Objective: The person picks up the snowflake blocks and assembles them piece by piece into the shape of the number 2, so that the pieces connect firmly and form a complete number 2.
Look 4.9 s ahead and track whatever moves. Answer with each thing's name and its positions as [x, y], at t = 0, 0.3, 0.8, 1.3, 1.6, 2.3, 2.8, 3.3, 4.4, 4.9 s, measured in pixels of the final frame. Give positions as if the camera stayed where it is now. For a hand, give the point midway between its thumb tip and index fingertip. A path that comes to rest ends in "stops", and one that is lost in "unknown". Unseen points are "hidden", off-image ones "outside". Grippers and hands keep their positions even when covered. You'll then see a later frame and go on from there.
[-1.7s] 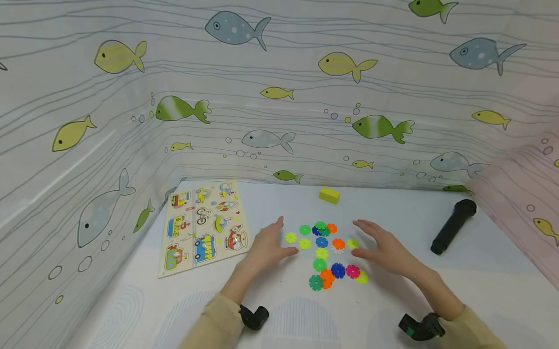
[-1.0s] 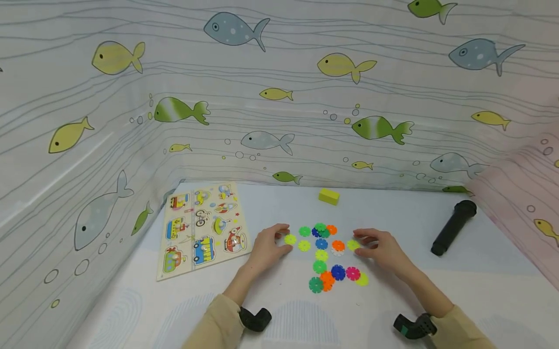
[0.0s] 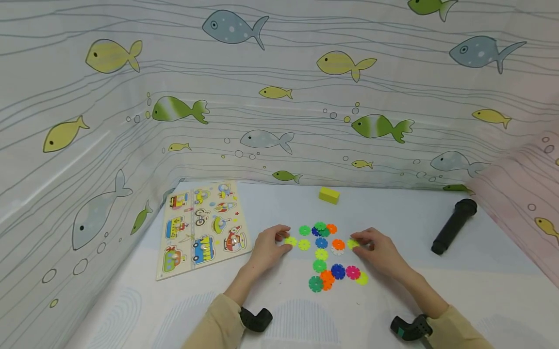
yellow snowflake block: [291, 241] [290, 241] [289, 242] [297, 235] [303, 227] [303, 221] [302, 220] [306, 221] [308, 225] [309, 225]
yellow snowflake block: [353, 244] [353, 244] [354, 244] [351, 226] [343, 213] [337, 211] [332, 217] [324, 223] stops
left hand: [286, 239] [286, 240] [287, 242] [294, 236] [300, 227] [299, 223] [298, 222] [302, 222] [304, 225] [306, 226]
right hand: [348, 245] [348, 246] [350, 246] [348, 225] [340, 212] [336, 213] [330, 218] [324, 224] stops

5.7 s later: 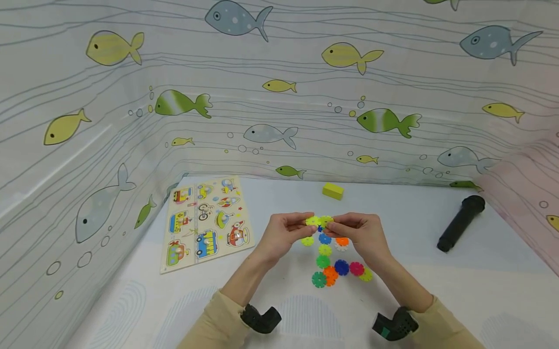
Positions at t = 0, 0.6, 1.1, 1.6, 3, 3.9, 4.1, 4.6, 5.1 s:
yellow snowflake block: [326, 222] [324, 221] [324, 222] [319, 218] stops
orange snowflake block: [342, 241] [342, 241] [342, 241] [342, 241] [343, 240] [345, 230] [341, 229] [334, 228] [332, 224]
right hand: [326, 223] [324, 223] [323, 222] [335, 219] [334, 241] [336, 233] [334, 227] [329, 222] [327, 219]

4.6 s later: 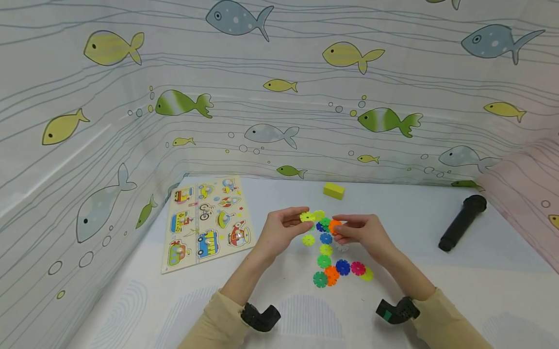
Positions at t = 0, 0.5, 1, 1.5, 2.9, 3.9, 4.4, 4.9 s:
yellow snowflake block: [307, 217] [306, 216] [307, 217] [307, 217] [308, 222] [311, 222] [310, 227] [305, 230]
orange snowflake block: [335, 228] [333, 223] [333, 217] [331, 217] [330, 220] [332, 217] [328, 221] [324, 224]

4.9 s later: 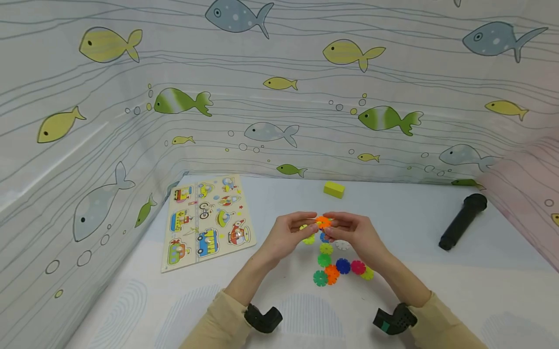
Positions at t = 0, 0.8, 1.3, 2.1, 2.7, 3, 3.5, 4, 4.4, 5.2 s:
white snowflake block: [342, 244] [342, 244] [342, 244] [342, 242] [344, 236] [340, 233] [336, 225] [332, 223] stops
right hand: [321, 222] [335, 236] [337, 238] [334, 242] [334, 241] [332, 236] [328, 230] [326, 225] stops

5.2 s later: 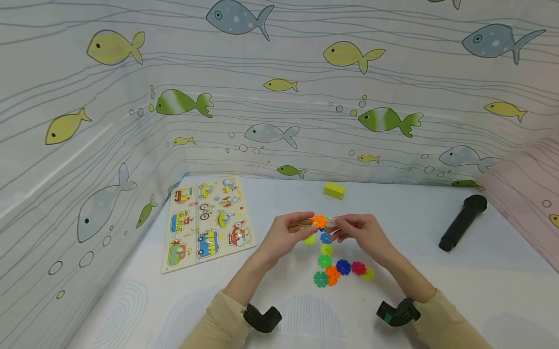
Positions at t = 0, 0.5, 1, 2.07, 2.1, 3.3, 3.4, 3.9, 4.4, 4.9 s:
white snowflake block: [331, 224] [332, 227] [330, 228] [323, 218] stops
orange snowflake block: [332, 272] [332, 272] [332, 272] [332, 272] [332, 272] [333, 250] [333, 248] [332, 237] [333, 227] [333, 220]
light green snowflake block: [325, 262] [325, 262] [325, 262] [325, 262] [325, 262] [329, 248] stops
right hand: [327, 224] [327, 229] [324, 231] [317, 258] [317, 261] [324, 256] [324, 255] [326, 237] [328, 228] [329, 220]

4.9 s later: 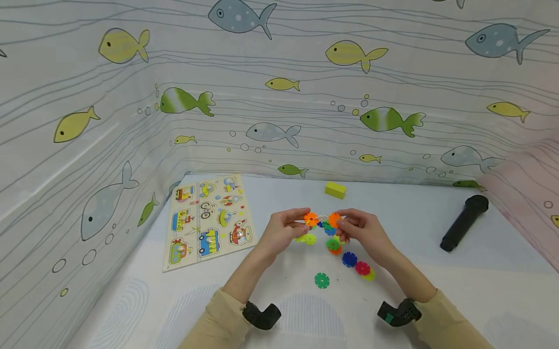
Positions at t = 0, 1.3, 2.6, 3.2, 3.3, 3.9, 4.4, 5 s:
yellow snowflake block: [300, 238] [302, 239] [304, 241] [306, 241] [307, 244] [306, 250] [307, 261] [308, 261]
orange snowflake block: [311, 219] [313, 220] [314, 222] [314, 222] [314, 223] [313, 233] [309, 241] [309, 241]
orange snowflake block: [335, 220] [333, 219] [333, 219] [332, 216] [333, 217] [329, 223] [323, 228] [321, 227]
left hand: [305, 219] [306, 221] [307, 223] [309, 223] [311, 224] stops
right hand: [331, 219] [329, 218] [326, 220] [330, 217] [331, 217] [327, 221] [322, 226] [324, 228]

